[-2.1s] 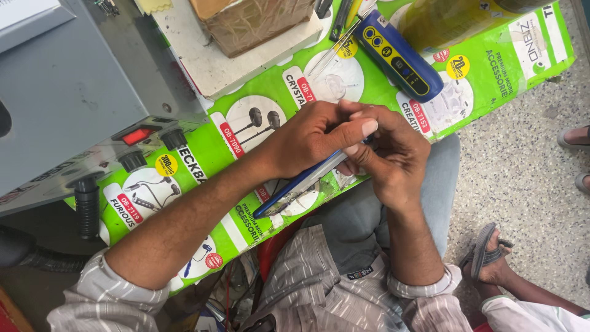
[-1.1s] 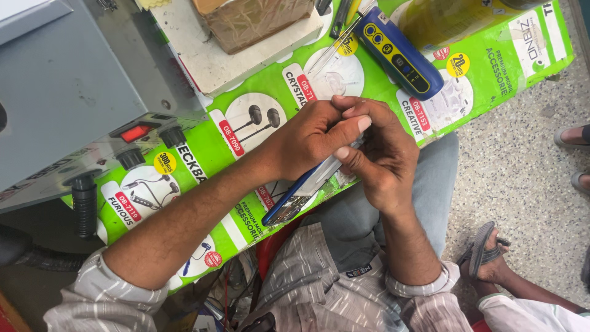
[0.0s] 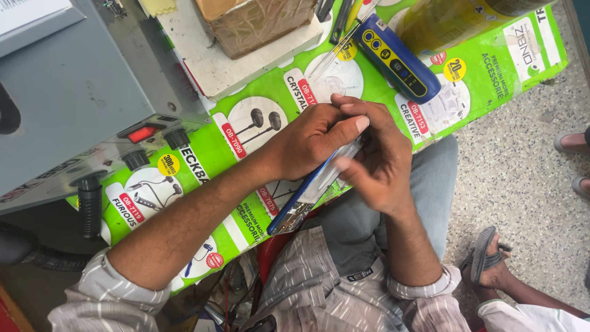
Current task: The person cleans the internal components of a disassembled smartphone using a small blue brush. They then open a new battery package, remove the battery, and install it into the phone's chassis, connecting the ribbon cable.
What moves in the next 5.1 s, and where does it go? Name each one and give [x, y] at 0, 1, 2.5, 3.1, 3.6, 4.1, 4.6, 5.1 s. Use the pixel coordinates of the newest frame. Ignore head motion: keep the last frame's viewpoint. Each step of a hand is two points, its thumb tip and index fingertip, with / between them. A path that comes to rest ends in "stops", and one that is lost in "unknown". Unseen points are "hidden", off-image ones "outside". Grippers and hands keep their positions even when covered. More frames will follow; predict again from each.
opened blue smartphone: [314, 187] [313, 186] [313, 184] [307, 195] [307, 199] [303, 196] stops
left hand: [362, 122]/[353, 146] [361, 126]/[358, 158] [363, 133]/[351, 156] [373, 154]/[367, 173] [375, 149]/[358, 181] [373, 156]/[375, 181] [373, 150]/[361, 179] [373, 154]/[356, 187]
right hand: [335, 161]/[349, 107] [354, 138]/[353, 111] [336, 161]/[354, 123] [353, 212]/[344, 149] [340, 178]/[350, 159] [361, 214]/[341, 156] [340, 175]/[343, 157] [341, 177]/[337, 152]

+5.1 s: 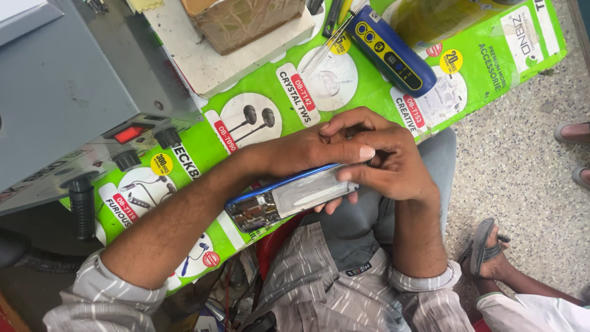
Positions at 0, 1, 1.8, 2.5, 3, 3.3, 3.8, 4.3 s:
opened blue smartphone: [298, 196] [299, 191] [301, 190] [303, 187] [297, 188] [301, 192] [310, 182] [303, 186]
left hand: [369, 152]/[353, 185] [360, 142]/[372, 162] [363, 140]/[370, 160] [366, 139]/[361, 168] [361, 135]/[370, 160] [361, 140]/[364, 179] [361, 118]/[362, 168] [354, 121]/[373, 168]
right hand: [338, 175]/[333, 150] [334, 185]/[330, 143] [343, 194]/[331, 137] [360, 213]/[338, 137] [337, 162]/[337, 146] [408, 220]/[344, 148] [354, 144]/[342, 127] [417, 157]/[347, 120]

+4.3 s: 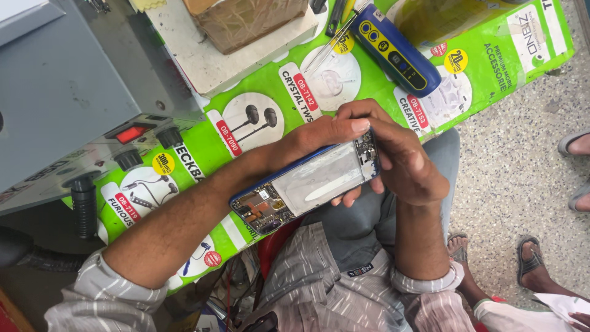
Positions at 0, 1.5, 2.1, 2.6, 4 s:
opened blue smartphone: [305, 185] [307, 184] [309, 172] [310, 175] [307, 178]
left hand: [357, 120]/[377, 168] [362, 121]/[360, 172] [345, 102]/[383, 140] [350, 103]/[374, 145] [350, 109]/[377, 149]
right hand: [421, 157]/[350, 119] [356, 164]/[346, 125] [428, 164]/[423, 153] [412, 137]/[413, 141] [507, 64]/[546, 65]

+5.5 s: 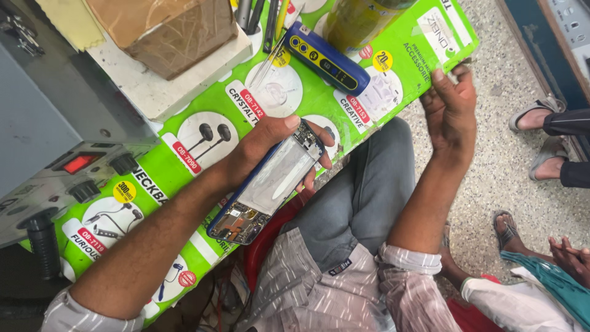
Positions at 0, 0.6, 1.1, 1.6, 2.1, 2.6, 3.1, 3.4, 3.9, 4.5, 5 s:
opened blue smartphone: [268, 183] [269, 182] [271, 185] [272, 184] [271, 184] [271, 184] [264, 177] [264, 174] [313, 91] [309, 111] [305, 111]
left hand: [292, 119]/[328, 145] [295, 118]/[329, 147] [296, 121]/[328, 148] [298, 123]/[331, 149] [298, 122]/[330, 150] [299, 123]/[329, 149] [288, 111]/[325, 112] [286, 104]/[322, 107] [207, 75]/[289, 69] [223, 94]/[278, 79] [216, 87]/[265, 71]
right hand: [441, 76]/[452, 67] [561, 91]/[537, 73] [507, 105]/[493, 71] [491, 80]/[519, 70] [454, 80]/[477, 78] [473, 99]/[480, 83] [416, 138]/[420, 95] [312, 161]/[307, 128] [381, 96]/[364, 88] [327, 142]/[325, 117] [327, 166]/[323, 113]

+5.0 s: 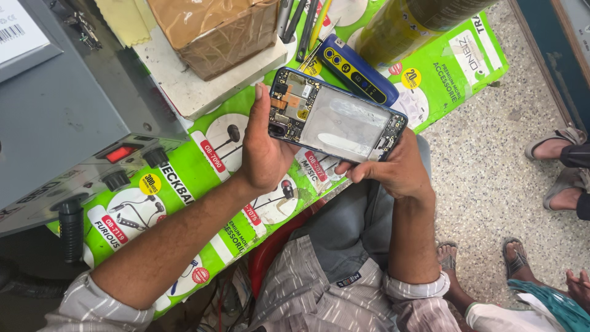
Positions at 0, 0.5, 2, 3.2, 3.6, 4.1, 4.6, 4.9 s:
opened blue smartphone: [336, 120] [332, 126] [319, 91] [324, 98] [326, 108] [324, 108] [331, 113] [332, 113]
left hand: [256, 89]/[302, 78] [263, 94]/[309, 82] [314, 108]/[316, 86] [320, 110]/[323, 96] [331, 127]/[334, 123] [330, 129]/[333, 124] [338, 138]/[341, 128] [337, 135]/[339, 129]
right hand: [351, 174]/[350, 123] [342, 153]/[379, 97] [356, 138]/[372, 96] [363, 132]/[370, 95] [329, 152]/[364, 106] [333, 166]/[361, 118] [337, 161]/[371, 120] [335, 154]/[370, 122]

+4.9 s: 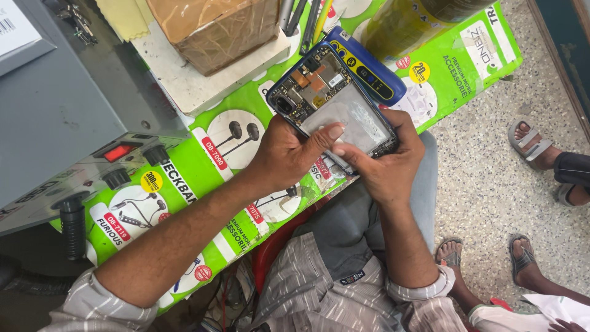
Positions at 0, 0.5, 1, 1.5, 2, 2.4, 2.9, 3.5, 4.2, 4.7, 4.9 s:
opened blue smartphone: [333, 107] [320, 112] [319, 119] [327, 131] [354, 133] [359, 127] [357, 129] [367, 132] [371, 129] [363, 140] [368, 144]
left hand: [338, 130]/[341, 124] [307, 99]/[310, 125] [310, 106]/[328, 106] [326, 119]/[338, 119] [336, 138]/[344, 141] [335, 132]/[346, 141] [343, 146]/[349, 131] [349, 175]/[358, 144] [347, 167]/[358, 148] [349, 156]/[340, 152] [350, 162]/[345, 155]
right hand: [336, 150]/[372, 116] [362, 155]/[355, 115] [337, 153]/[350, 119] [330, 162]/[346, 117] [335, 142]/[362, 114] [392, 132]/[377, 97] [383, 130]/[379, 98] [360, 138]/[377, 102] [356, 153]/[377, 109] [407, 131]/[378, 109] [406, 132]/[379, 116]

